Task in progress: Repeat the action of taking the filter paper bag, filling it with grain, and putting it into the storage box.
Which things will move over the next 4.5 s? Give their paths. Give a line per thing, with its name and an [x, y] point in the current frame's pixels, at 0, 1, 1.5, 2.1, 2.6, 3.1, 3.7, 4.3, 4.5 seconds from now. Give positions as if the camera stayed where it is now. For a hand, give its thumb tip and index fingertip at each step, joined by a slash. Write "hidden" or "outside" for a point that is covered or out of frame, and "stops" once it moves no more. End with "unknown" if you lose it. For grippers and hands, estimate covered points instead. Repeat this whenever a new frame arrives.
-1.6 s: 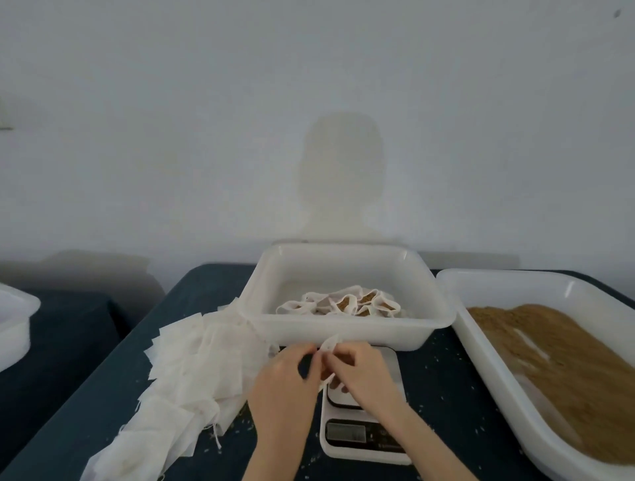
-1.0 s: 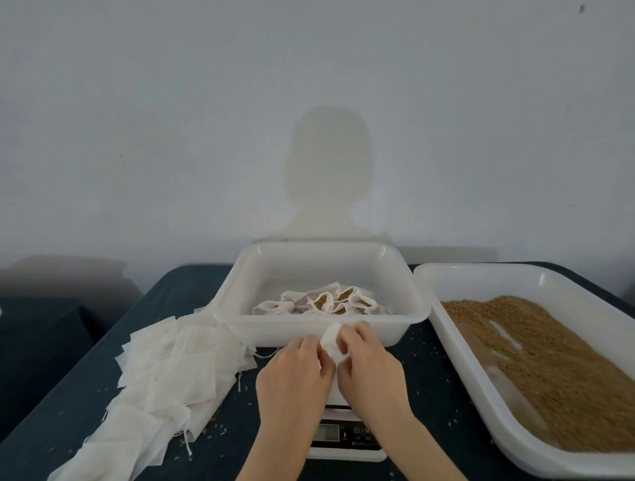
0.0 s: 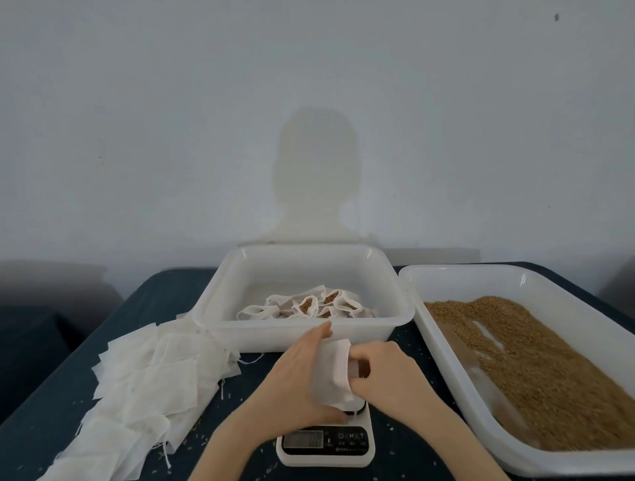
white filter paper bag: [335, 375] [395, 354] [423, 353] [423, 356] [414, 357] [401, 353] [392, 348] [381, 336] [379, 334]
clear plastic scoop: [491, 394] [472, 364] [511, 366] [528, 414] [501, 359] [470, 341] [449, 342] [434, 311] [426, 304]
left hand: [355, 421]/[335, 317] [403, 372]/[391, 357] [428, 370]/[420, 354] [429, 378]/[418, 360] [424, 378]/[410, 358] [414, 375]/[398, 346] [408, 364]/[390, 324] [398, 347]/[370, 305] [399, 345]/[372, 311]
right hand: [343, 371]/[346, 389] [469, 384]/[501, 391] [546, 365]/[553, 364] [583, 411]/[560, 397] [562, 383]/[552, 367] [526, 357]/[513, 340] [493, 356]/[476, 334] [469, 282]/[438, 271] [469, 267]/[428, 261]

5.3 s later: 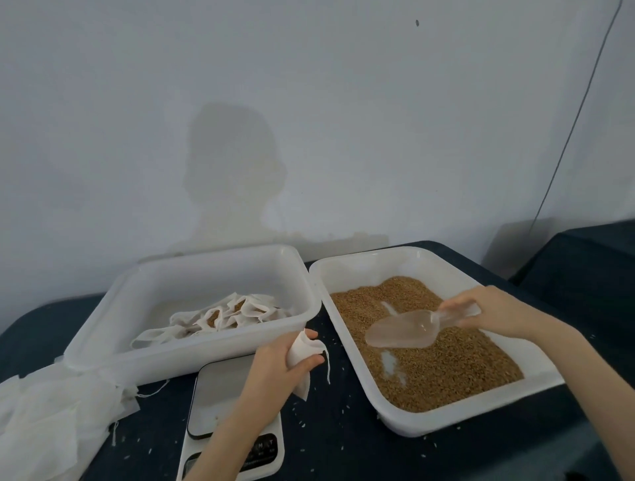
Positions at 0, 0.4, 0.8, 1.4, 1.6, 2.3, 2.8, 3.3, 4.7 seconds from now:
white filter paper bag: [304, 359] [318, 364] [313, 366] [309, 366] [305, 366] [305, 370] [306, 359] [273, 346] [251, 367]
clear plastic scoop: [407, 329] [420, 364] [417, 379] [392, 331] [365, 336] [339, 339] [322, 320] [345, 316] [399, 371]
left hand: [320, 355]/[317, 336] [335, 390]/[331, 330] [311, 390]/[328, 330] [312, 392]/[325, 337] [310, 391]/[327, 340] [321, 386]/[319, 353] [323, 372]/[319, 344] [283, 338]/[282, 320] [237, 365]/[238, 352]
right hand: [453, 327]/[435, 312] [453, 354]/[441, 349] [462, 367]/[434, 360] [441, 337]/[419, 317] [418, 333]/[395, 312] [379, 317]/[355, 301] [371, 268]/[336, 278] [387, 329]/[371, 309] [265, 368]/[269, 367]

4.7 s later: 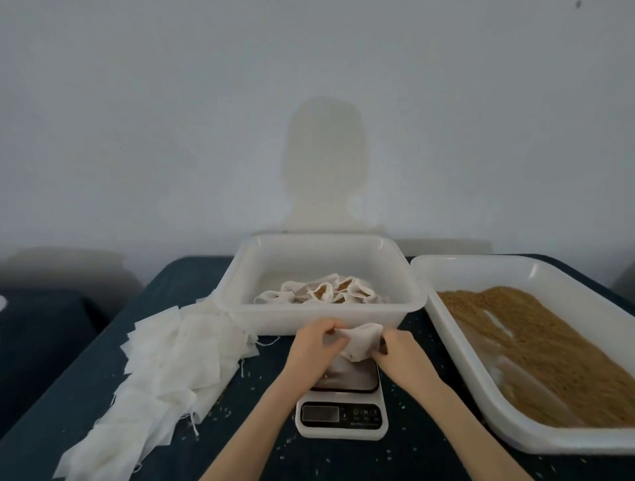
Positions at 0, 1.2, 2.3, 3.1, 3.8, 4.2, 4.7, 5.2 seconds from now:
white filter paper bag: [360, 341] [353, 374] [349, 331] [350, 327] [377, 328] [390, 332] [389, 335] [386, 336]
clear plastic scoop: [521, 385] [521, 385] [521, 385] [521, 385] [490, 352] [499, 345] [518, 369] [493, 308]
left hand: [348, 336]/[350, 325] [269, 365]/[281, 357] [274, 375]/[291, 369] [375, 352]/[365, 318] [387, 345]/[381, 329] [397, 349]/[393, 336] [396, 353]/[393, 343] [394, 354]/[391, 340]
right hand: [369, 346]/[373, 346] [387, 385]/[374, 361] [352, 309]/[348, 314] [350, 294]/[347, 294] [498, 366]/[522, 370] [547, 350]/[542, 357] [579, 384]/[547, 375] [545, 335]/[518, 318]

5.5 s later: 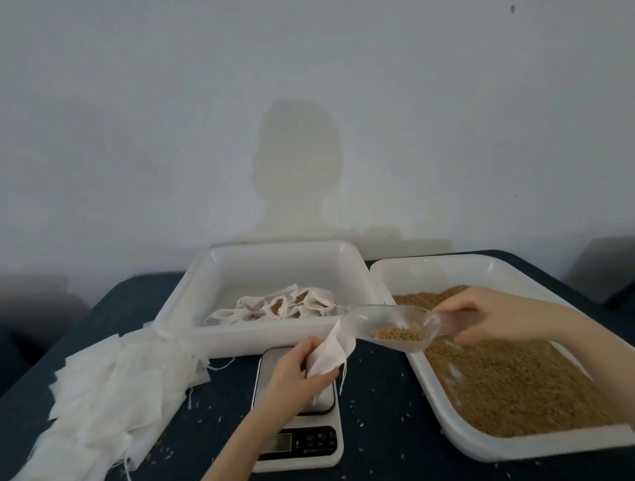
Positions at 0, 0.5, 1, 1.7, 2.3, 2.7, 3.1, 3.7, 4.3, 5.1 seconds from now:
white filter paper bag: [330, 351] [317, 355] [325, 358] [321, 336] [318, 337] [316, 361] [309, 367] [301, 379] [301, 379] [297, 358]
clear plastic scoop: [395, 327] [375, 336] [368, 342] [335, 301] [426, 311] [437, 359] [446, 380] stops
left hand: [339, 369]/[335, 353] [324, 369]/[319, 349] [341, 374]/[329, 334] [342, 343]/[321, 330] [313, 329]/[323, 334] [314, 351]/[315, 358] [321, 365]/[316, 361] [247, 389]/[240, 348] [210, 391]/[213, 375] [282, 330]/[288, 330]
right hand: [449, 345]/[417, 326] [441, 338]/[397, 328] [434, 327]/[386, 325] [368, 247]/[345, 257] [464, 336]/[462, 329] [441, 377]/[438, 379] [439, 331]/[454, 339] [343, 366]/[336, 359] [363, 383]/[352, 373] [284, 374]/[295, 343]

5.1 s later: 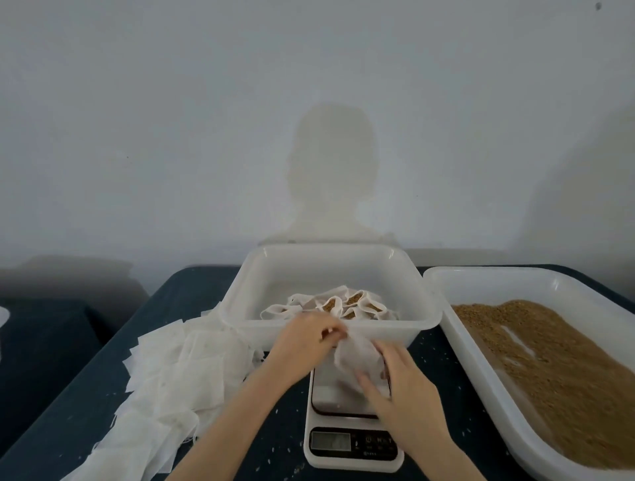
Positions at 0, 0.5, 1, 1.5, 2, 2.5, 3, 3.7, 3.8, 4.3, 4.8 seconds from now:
white filter paper bag: [358, 359] [312, 296] [299, 309] stops
white filter paper bag: [197, 384] [198, 386] [198, 388] [199, 390] [217, 368] [338, 361] [355, 372] [355, 366] [355, 366] [359, 371] [366, 367]
left hand: [343, 330]/[348, 331] [299, 286]/[300, 297] [293, 300]/[296, 300] [216, 395]/[222, 371] [232, 351]/[239, 344] [362, 405]/[353, 357] [357, 387]/[352, 343] [360, 376]/[349, 332] [364, 378]/[352, 335] [367, 395]/[356, 351] [378, 381]/[367, 356]
right hand: [350, 374]/[358, 344] [390, 409]/[389, 409] [390, 413]/[391, 415] [375, 433]/[377, 438] [355, 411]/[351, 415] [352, 361]/[352, 390] [363, 354]/[358, 359] [364, 364]/[358, 361] [361, 365]/[350, 363] [360, 376]/[346, 369] [364, 359]/[364, 366]

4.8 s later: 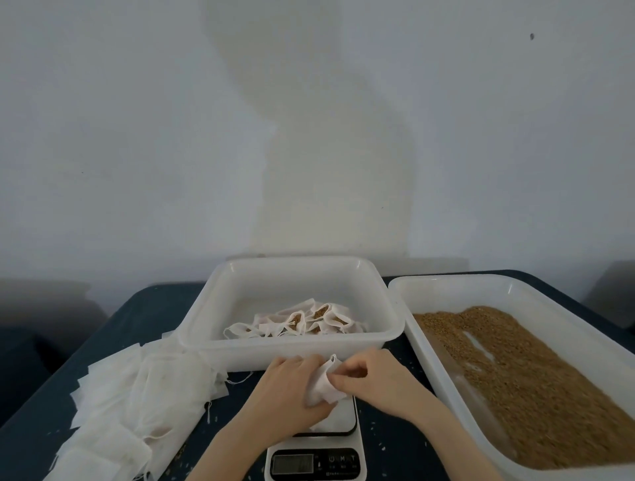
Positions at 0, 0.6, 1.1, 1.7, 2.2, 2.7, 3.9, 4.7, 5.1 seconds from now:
clear plastic scoop: [476, 405] [476, 405] [472, 399] [467, 394] [493, 363] [534, 413] [484, 356] [375, 355] [346, 356]
white filter paper bag: [326, 384] [327, 384] [330, 390] [373, 389] [374, 391] [374, 390] [366, 386] [325, 371] [302, 371]
left hand: [339, 398]/[329, 372] [334, 397]/[325, 380] [335, 397]/[322, 389] [378, 401]/[362, 386] [378, 406]/[359, 392] [379, 404]/[361, 391] [374, 402]/[361, 395] [333, 385]/[325, 368] [314, 381]/[308, 347]
right hand: [324, 376]/[325, 383] [328, 391]/[328, 397] [366, 358]/[362, 361] [470, 406]/[483, 405] [563, 390]/[550, 373] [586, 382]/[579, 382] [551, 373]/[524, 366] [432, 340]/[405, 340] [402, 341]/[380, 343]

